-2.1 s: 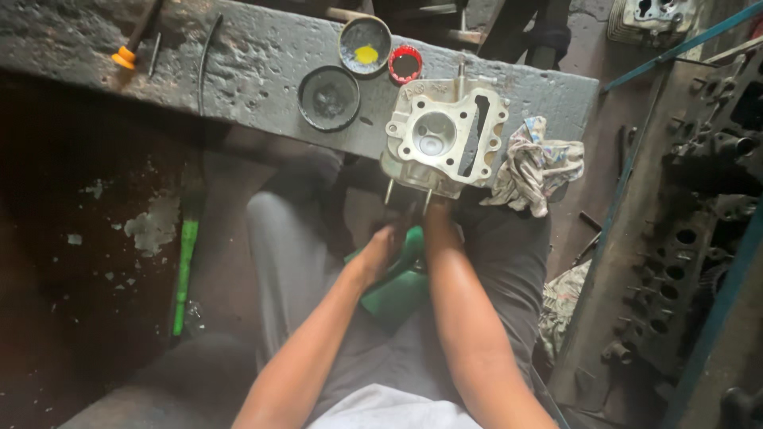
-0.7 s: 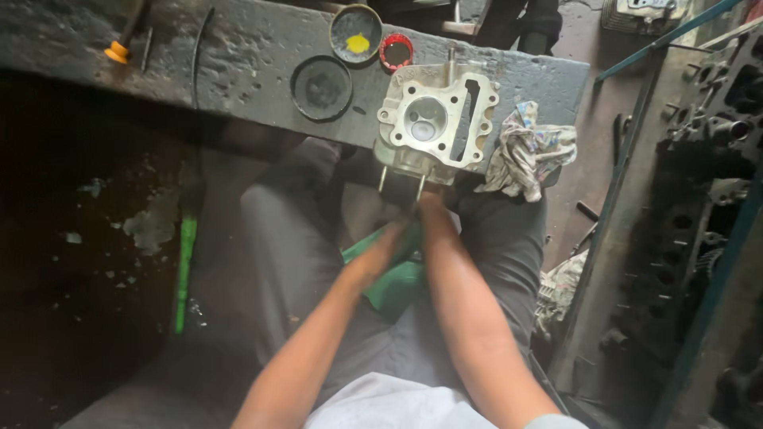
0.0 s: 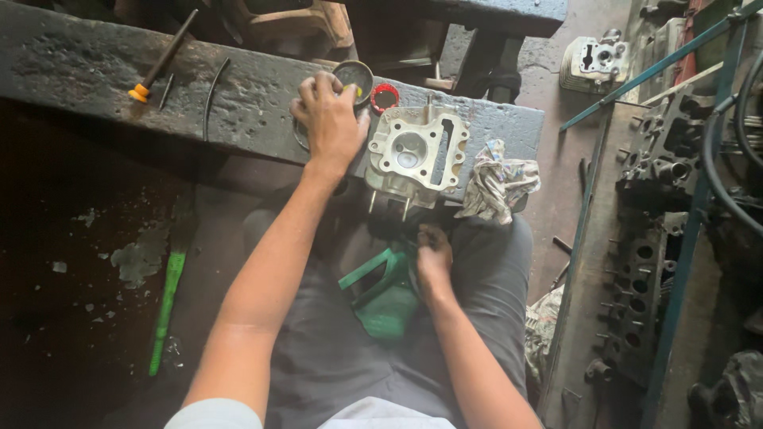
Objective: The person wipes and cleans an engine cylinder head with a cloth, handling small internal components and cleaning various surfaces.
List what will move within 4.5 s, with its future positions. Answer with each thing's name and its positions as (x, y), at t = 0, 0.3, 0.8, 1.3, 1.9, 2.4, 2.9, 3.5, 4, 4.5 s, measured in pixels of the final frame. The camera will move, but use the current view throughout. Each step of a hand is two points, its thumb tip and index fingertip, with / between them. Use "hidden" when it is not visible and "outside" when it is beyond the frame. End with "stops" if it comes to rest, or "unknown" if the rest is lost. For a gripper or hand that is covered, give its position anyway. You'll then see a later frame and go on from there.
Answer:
left hand: (366, 114)/(356, 92) (365, 113)/(359, 97) (364, 114)/(359, 99) (366, 208)/(383, 158) (378, 220)/(397, 162) (376, 223)/(392, 164) (378, 222)/(393, 164) (384, 224)/(396, 163) (348, 217)/(337, 186) (397, 214)/(386, 209)
right hand: (420, 229)/(418, 224) (403, 220)/(408, 214) (384, 223)/(388, 220) (389, 226)/(389, 220) (394, 226)/(396, 224) (391, 227)/(392, 223) (388, 220)/(392, 221) (385, 219)/(388, 219) (394, 229)/(398, 220) (394, 237)/(395, 225)

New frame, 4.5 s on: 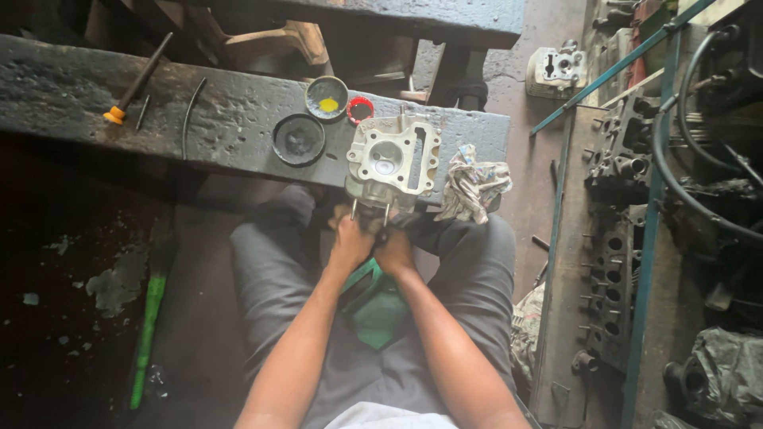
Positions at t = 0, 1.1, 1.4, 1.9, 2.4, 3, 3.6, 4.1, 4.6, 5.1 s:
left hand: (378, 220)/(367, 216) (361, 223)/(370, 225) (359, 219)/(371, 226) (362, 226)/(373, 227) (359, 239)/(373, 235) (356, 241)/(371, 234) (363, 231)/(377, 234) (367, 240)/(382, 237) (362, 239)/(377, 235) (369, 233)/(378, 231)
right hand: (376, 243)/(376, 230) (375, 206)/(375, 205) (366, 228)/(366, 226) (367, 239)/(370, 234) (382, 223)/(386, 218) (383, 217)/(390, 212) (387, 218)/(392, 213) (392, 213)/(397, 208) stops

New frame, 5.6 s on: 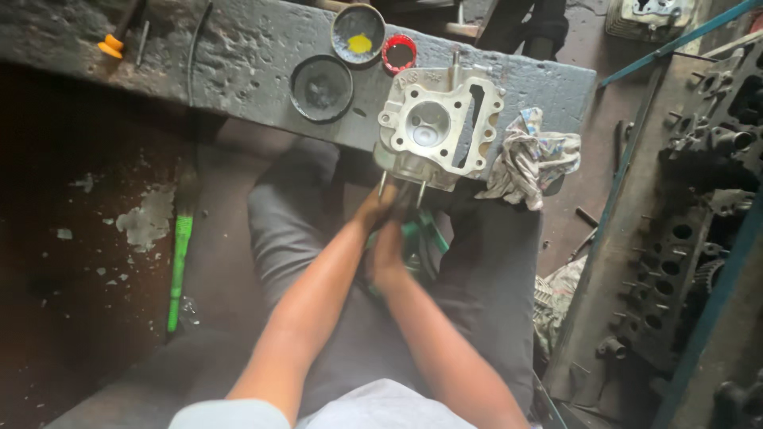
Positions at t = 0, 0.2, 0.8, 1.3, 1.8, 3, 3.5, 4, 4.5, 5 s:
left hand: (398, 189)/(406, 181) (394, 204)/(407, 195) (398, 193)/(408, 186) (394, 192)/(402, 188) (392, 217)/(395, 203) (385, 81)/(385, 52) (384, 81)/(383, 53) (375, 81)/(379, 45) (394, 198)/(427, 141) (391, 200)/(432, 139)
right hand: (412, 192)/(411, 187) (435, 165)/(434, 161) (404, 203)/(412, 196) (398, 203)/(405, 194) (437, 169)/(446, 156) (403, 204)/(410, 191) (403, 200)/(402, 191) (406, 204)/(409, 199) (402, 199)/(410, 195) (409, 204)/(407, 194)

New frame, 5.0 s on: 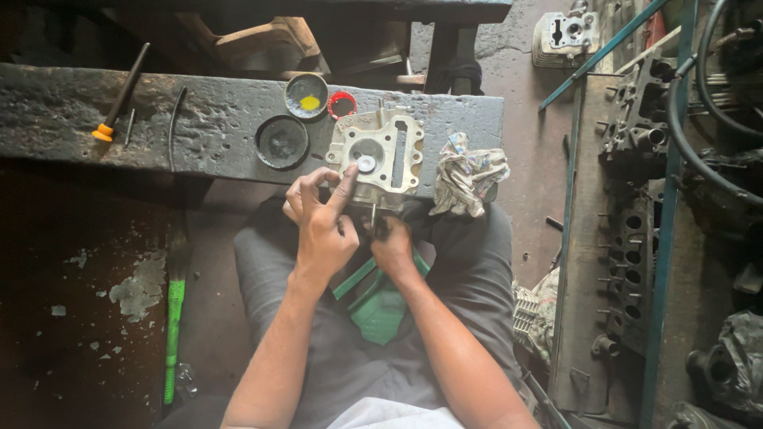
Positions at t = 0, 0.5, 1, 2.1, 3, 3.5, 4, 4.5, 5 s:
engine valve: (366, 163) (365, 166) (363, 164) (364, 166) (377, 162) (381, 164) (384, 167) (386, 169) (383, 174)
left hand: (339, 223)/(358, 167) (338, 223)/(352, 170) (372, 216)/(356, 170) (480, 205)/(460, 188) (374, 230)/(364, 225) (377, 230)/(360, 216) (367, 225)/(379, 224) (369, 233)/(381, 229) (365, 226)/(378, 230)
right hand: (374, 232)/(371, 223) (369, 232)/(370, 222) (370, 232)/(369, 225) (363, 231)/(372, 229) (354, 246)/(367, 225) (391, 221)/(394, 220) (373, 222)/(373, 220) (390, 213)/(387, 209) (377, 229)/(377, 223)

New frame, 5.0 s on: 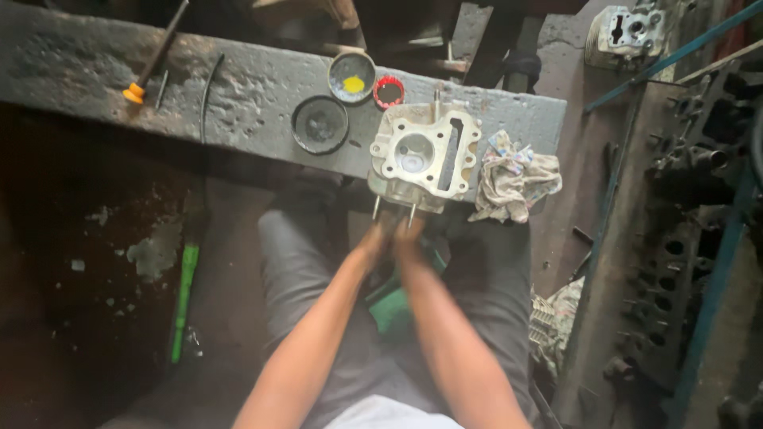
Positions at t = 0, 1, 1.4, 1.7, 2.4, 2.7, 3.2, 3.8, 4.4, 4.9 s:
right hand: (400, 219)/(400, 212) (390, 235)/(395, 226) (385, 243)/(391, 234) unknown

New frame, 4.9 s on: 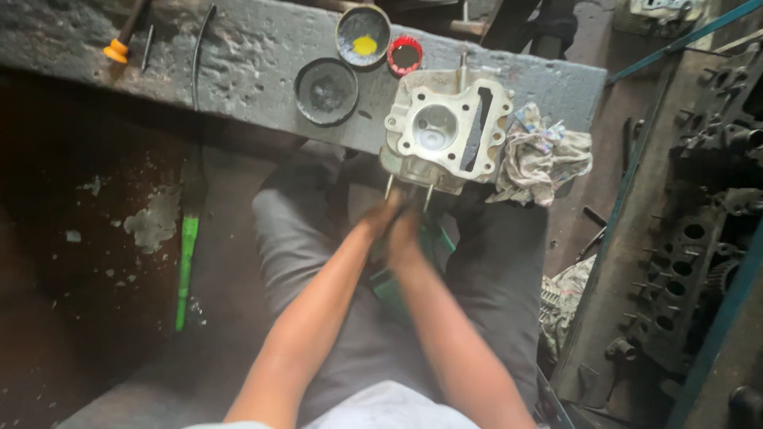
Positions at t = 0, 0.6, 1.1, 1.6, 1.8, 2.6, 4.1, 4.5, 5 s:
engine valve: (433, 139) (439, 128) (438, 125) (439, 123) (439, 123) (438, 119) (436, 122) (430, 118) (436, 118)
left hand: (402, 194)/(409, 199) (400, 207)/(412, 195) (403, 195)/(412, 187) (364, 102)/(348, 74) (387, 70)/(378, 34) (387, 65)/(388, 34) (354, 92)/(381, 43) (369, 168)/(411, 109) (380, 179)/(406, 115)

